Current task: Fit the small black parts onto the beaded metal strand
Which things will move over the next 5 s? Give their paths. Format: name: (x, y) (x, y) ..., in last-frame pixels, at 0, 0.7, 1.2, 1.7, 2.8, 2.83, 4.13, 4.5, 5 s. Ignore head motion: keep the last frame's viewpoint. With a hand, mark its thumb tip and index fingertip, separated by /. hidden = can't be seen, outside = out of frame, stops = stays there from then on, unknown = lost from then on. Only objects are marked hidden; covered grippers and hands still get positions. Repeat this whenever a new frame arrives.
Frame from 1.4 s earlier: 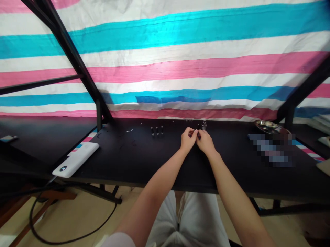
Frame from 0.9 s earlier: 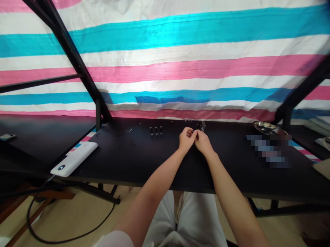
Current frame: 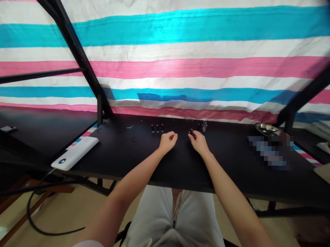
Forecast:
small black part with metal tip: (191, 132) (169, 129) stops
left hand: (177, 134)/(177, 139) (181, 137)/(180, 143) (181, 137)/(180, 144) (175, 134)/(175, 139) (197, 133)/(200, 123) (197, 132)/(200, 123) (183, 141)/(182, 139) (179, 136)/(178, 135) (180, 137)/(180, 136)
right hand: (189, 135)/(189, 135) (168, 132)/(171, 134) (167, 133)/(168, 132) (179, 141)/(177, 139) (202, 132)/(205, 132) (202, 132)/(205, 132) (203, 131)/(205, 131) (202, 134)/(203, 135) (195, 139)/(194, 140)

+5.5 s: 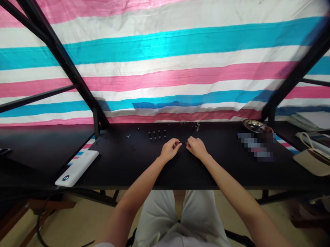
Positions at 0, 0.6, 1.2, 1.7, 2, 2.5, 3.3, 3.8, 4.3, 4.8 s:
small black part with metal tip: (179, 143) (183, 144) (178, 138) (170, 132) stops
small black part with metal tip: hidden hidden hidden hidden hidden hidden (192, 131) (177, 143) (177, 137) (176, 138)
left hand: (180, 145)/(179, 143) (181, 146)/(182, 143) (178, 143)/(180, 146) (174, 141)/(175, 144) (173, 140)/(174, 143) (173, 139)/(173, 143) (173, 140)/(174, 142) (176, 145)/(179, 141) (174, 137)/(174, 135) (176, 140)/(175, 138)
right hand: (189, 144)/(188, 145) (184, 147)/(184, 147) (176, 141)/(178, 142) (170, 137)/(171, 137) (173, 138)/(173, 136) (191, 136)/(200, 137) (190, 132)/(192, 133) (179, 145)/(178, 145) (181, 138)/(180, 138) (182, 139)/(182, 140)

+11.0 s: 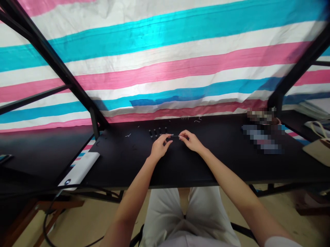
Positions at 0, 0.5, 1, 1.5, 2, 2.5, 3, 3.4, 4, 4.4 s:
small black part with metal tip: (176, 137) (176, 137) (176, 140) (175, 140) (173, 142) (170, 145) (169, 146) (169, 146) (166, 143) (163, 141)
left hand: (171, 142)/(172, 136) (171, 141)/(171, 138) (172, 142)/(172, 139) (171, 141)/(172, 139) (173, 143)/(173, 141) (173, 144)/(175, 143) (173, 145)/(174, 145) (172, 145)/(174, 145) (169, 141)/(171, 142) (166, 138)/(167, 139)
right hand: (181, 137)/(180, 137) (179, 139)/(177, 137) (180, 140)/(177, 140) (179, 142)/(177, 140) (177, 144)/(174, 143) (193, 128)/(194, 130) (196, 124)/(197, 125) (199, 127)/(198, 126) (191, 138)/(191, 135) (172, 137)/(172, 136)

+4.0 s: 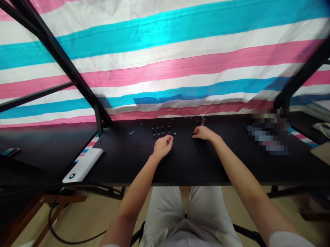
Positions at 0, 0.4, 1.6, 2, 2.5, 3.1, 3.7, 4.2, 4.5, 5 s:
small black part with metal tip: (174, 134) (173, 135) (178, 139) (179, 143) hidden hidden hidden hidden hidden hidden
small black part with metal tip: (169, 141) (166, 139) (169, 141) (173, 144) (173, 145) (174, 146) (174, 147) (174, 146) (174, 142) hidden
left hand: (172, 139)/(174, 140) (169, 136)/(170, 137) (176, 139)/(175, 138) (179, 144)/(179, 142) (177, 145)/(178, 145) (178, 146)/(179, 148) (178, 146)/(179, 148) (178, 146)/(178, 147) (176, 144)/(176, 140) (171, 132)/(171, 127)
right hand: (193, 137)/(194, 134) (175, 136)/(175, 135) (179, 141)/(178, 140) (177, 147)/(180, 148) (198, 126)/(200, 128) (199, 126)/(200, 127) (203, 128)/(202, 127) (202, 128)/(203, 128) (202, 129)/(205, 128) (199, 131)/(201, 134)

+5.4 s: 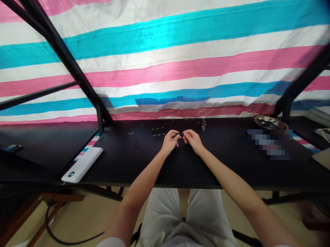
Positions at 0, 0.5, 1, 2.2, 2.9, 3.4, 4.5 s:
left hand: (180, 135)/(178, 134) (180, 133)/(177, 135) (183, 137)/(181, 137) (184, 140)/(184, 138) (184, 141)/(184, 139) (182, 140)/(183, 138) (173, 134)/(174, 132)
right hand: (184, 132)/(183, 134) (191, 128)/(189, 129) (182, 140)/(182, 140) (199, 131)/(200, 132) (202, 132)/(205, 133) (201, 133)/(205, 133) (188, 133)/(189, 134)

